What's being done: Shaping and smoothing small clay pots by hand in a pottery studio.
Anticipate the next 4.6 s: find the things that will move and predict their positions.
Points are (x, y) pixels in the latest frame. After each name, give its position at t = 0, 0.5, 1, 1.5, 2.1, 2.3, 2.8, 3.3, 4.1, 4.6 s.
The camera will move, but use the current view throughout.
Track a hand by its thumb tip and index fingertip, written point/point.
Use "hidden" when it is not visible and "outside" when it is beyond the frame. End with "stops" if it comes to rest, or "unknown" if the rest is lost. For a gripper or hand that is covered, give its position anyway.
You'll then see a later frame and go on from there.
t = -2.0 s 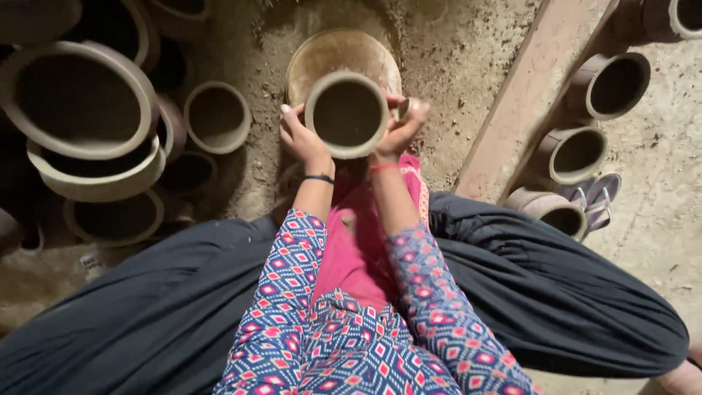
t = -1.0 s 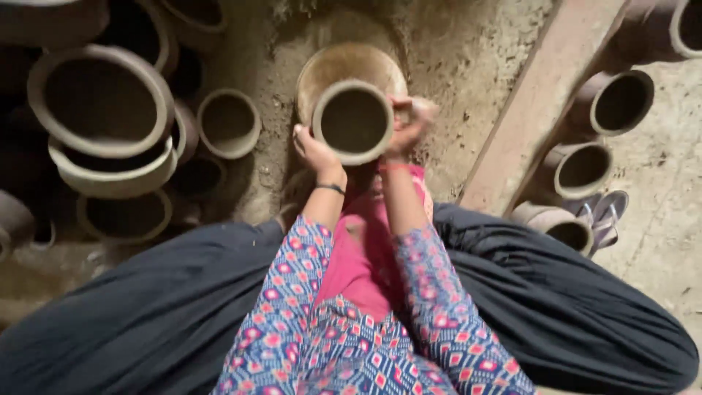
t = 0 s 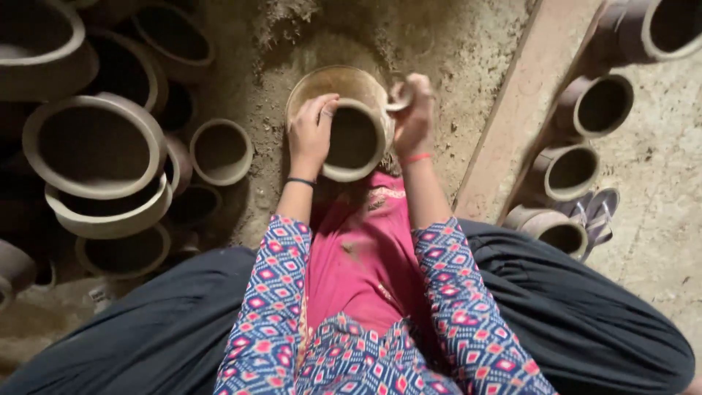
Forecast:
small clay pot: (349, 139) (343, 136) (337, 128) (339, 130) (338, 133) (336, 129) (343, 127) (340, 116) (345, 117) (363, 217)
small ring-shaped scraping tool: (398, 93) (355, 41) (355, 41) (355, 41) (355, 41) (355, 41) (355, 41) (358, 32) (475, 112) (487, 275)
left hand: (329, 99)/(334, 94) (323, 98)/(327, 95) (300, 101)/(311, 94) (301, 110)/(309, 101) (295, 133)/(295, 121) (301, 163)/(301, 162) (310, 97)/(315, 89) (312, 91)/(314, 85) (373, 132)/(349, 111) (307, 199)/(336, 186)
right hand: (427, 76)/(406, 85) (409, 77)/(395, 91) (428, 107)/(403, 82) (415, 97)/(389, 79) (416, 115)/(393, 100) (416, 113)/(386, 95) (419, 112)/(395, 82) (374, 52)/(361, 44) (498, 109)/(478, 87) (481, 257)/(473, 205)

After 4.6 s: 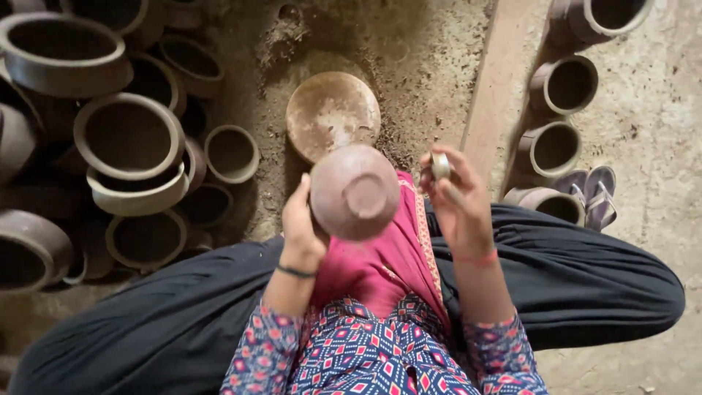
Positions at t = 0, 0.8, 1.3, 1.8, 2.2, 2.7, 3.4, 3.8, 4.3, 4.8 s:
small clay pot: (354, 192) (340, 240) (330, 271) (343, 282) (355, 283) (335, 267) (360, 281) (336, 273) (343, 290) (330, 269)
small ring-shaped scraping tool: (440, 167) (352, 257) (363, 295) (385, 300) (362, 215) (379, 301) (365, 229) (377, 309) (388, 308) (377, 299)
left hand: (304, 175)/(329, 167) (288, 222)/(340, 209) (290, 282)/(348, 236) (370, 358)/(390, 320) (373, 338)/(373, 266) (297, 284)/(347, 244) (371, 306)/(382, 280) (283, 271)/(336, 239) (378, 362)/(397, 324) (273, 279)/(335, 236)
right hand: (448, 183)/(439, 149) (369, 269)/(369, 217) (374, 306)/(366, 268) (397, 317)/(388, 274) (369, 224)/(354, 191) (378, 318)/(383, 270) (375, 236)/(353, 218) (374, 318)/(380, 273) (381, 306)/(385, 264) (383, 301)/(384, 259)

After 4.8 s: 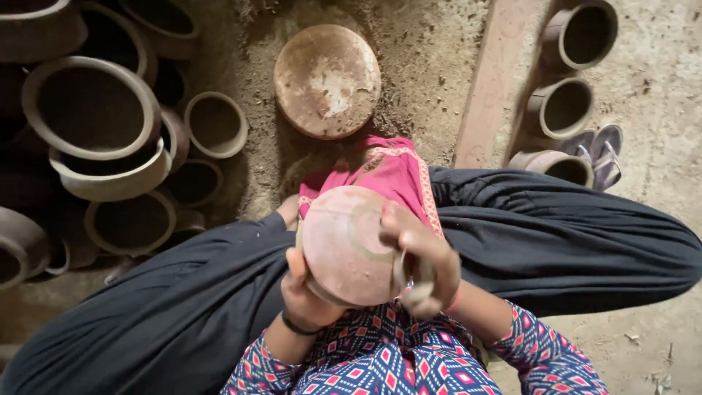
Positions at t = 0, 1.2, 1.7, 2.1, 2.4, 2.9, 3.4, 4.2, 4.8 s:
small clay pot: (350, 246) (352, 249) (359, 265) (350, 265) (353, 259) (363, 266) (355, 254) (341, 234) (327, 242)
small ring-shaped scraping tool: (412, 276) (402, 289) (417, 296) (406, 293) (431, 279) (422, 301) (412, 277) (382, 239) (330, 254)
left hand: (290, 260)/(349, 210) (301, 251)/(348, 215) (383, 330)/(395, 275) (397, 323)/(407, 282) (292, 280)/(358, 221) (364, 323)/(391, 266) (394, 311)/(404, 286) (292, 238)/(337, 222) (315, 232)/(347, 235)
right hand: (408, 276)/(409, 232) (407, 321)/(399, 254) (432, 329)/(406, 264) (415, 322)/(385, 255) (450, 321)/(412, 244) (425, 332)/(411, 268) (432, 304)/(398, 240) (371, 242)/(383, 194) (320, 263)/(319, 219)

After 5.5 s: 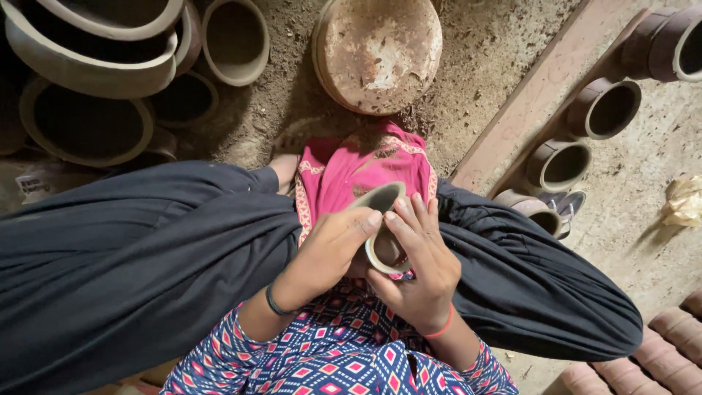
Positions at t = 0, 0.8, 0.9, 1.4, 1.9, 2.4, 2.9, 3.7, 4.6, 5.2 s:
small clay pot: (378, 228) (387, 226) (386, 226) (379, 224) (395, 220) (418, 240) (410, 235) (398, 233) (376, 211) (392, 221)
small ring-shaped scraping tool: (391, 248) (406, 260) (404, 258) (407, 267) (402, 282) (469, 194) (415, 258) (409, 250) (439, 255) (414, 253)
left hand: (374, 213)/(388, 228) (370, 201)/(390, 216) (369, 201)/(388, 214) (348, 198)/(369, 207) (350, 196)/(377, 192) (403, 280)/(381, 275) (388, 226)/(422, 212) (384, 224)/(410, 218) (347, 197)/(369, 207) (350, 201)/(372, 210)
right hand: (370, 262)/(392, 213) (379, 264)/(414, 223) (377, 262)/(412, 221) (380, 266)/(415, 229) (381, 271)/(420, 248) (473, 207)/(475, 167) (382, 253)/(435, 220) (377, 258)/(420, 213) (419, 261)/(442, 221) (387, 258)/(424, 216)

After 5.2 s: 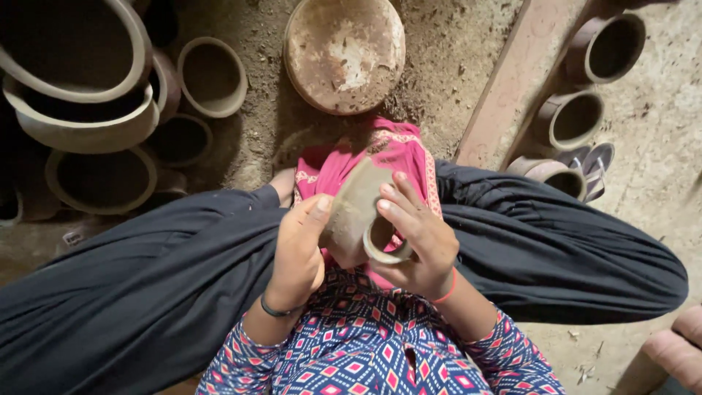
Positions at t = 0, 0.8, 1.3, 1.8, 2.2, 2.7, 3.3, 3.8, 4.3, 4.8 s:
small clay pot: (364, 213) (373, 214) (355, 206) (368, 228) (381, 234) (385, 233) (378, 230) (374, 243) (384, 248) (385, 234)
small ring-shaped scraping tool: (387, 238) (391, 272) (396, 171) (424, 268) (448, 270) (452, 278) (439, 274) (440, 280) (431, 271) (427, 261)
left hand: (324, 203)/(349, 207) (315, 212)/(340, 197) (301, 206)/(332, 180) (309, 217)/(354, 195) (341, 262)/(373, 208) (334, 245)/(369, 198) (368, 272)/(381, 216) (394, 309)/(406, 268) (389, 309)/(404, 278) (381, 278)/(396, 244)
right hand: (366, 248)/(386, 201) (388, 256)/(395, 241) (398, 170)/(382, 148) (412, 295)/(425, 234) (444, 296)/(452, 236) (441, 303)/(451, 244) (432, 304)/(441, 241) (430, 310)/(440, 242) (420, 289)/(426, 231) (413, 276)/(425, 224)

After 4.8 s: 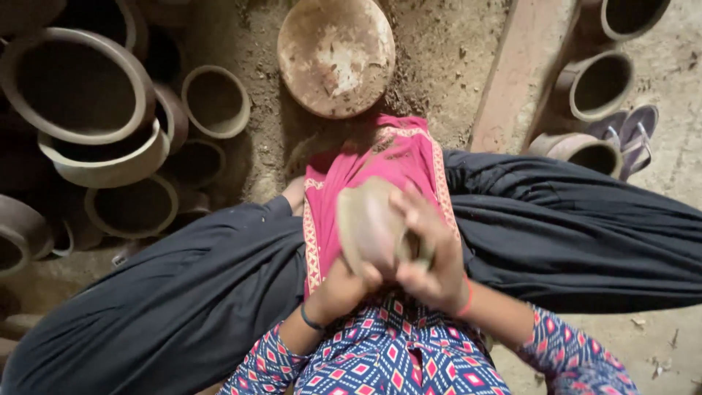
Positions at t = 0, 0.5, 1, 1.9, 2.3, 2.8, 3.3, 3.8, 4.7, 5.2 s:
small clay pot: (375, 230) (391, 248) (381, 241) (386, 248) (382, 234) (394, 266) (361, 252) (373, 231) (371, 239) (366, 236)
small ring-shaped scraping tool: (415, 252) (407, 218) (420, 197) (435, 254) (430, 290) (385, 194) (454, 270) (395, 321) (380, 273) (386, 261)
left hand: (378, 274)/(395, 239) (401, 301)/(410, 284) (358, 259)/(392, 227) (398, 311)/(409, 286) (331, 229)/(366, 204) (378, 316)/(406, 274) (330, 262)/(378, 216) (313, 249)/(364, 210) (346, 257)/(392, 263) (363, 242)/(380, 263)
right hand: (402, 269)/(410, 215) (397, 224)/(388, 189) (415, 202)/(408, 166) (432, 275)/(425, 220) (416, 312)/(425, 259) (392, 184)/(376, 186) (478, 293)/(446, 216) (388, 353)/(381, 283) (361, 299)/(369, 239) (379, 274)/(372, 225)

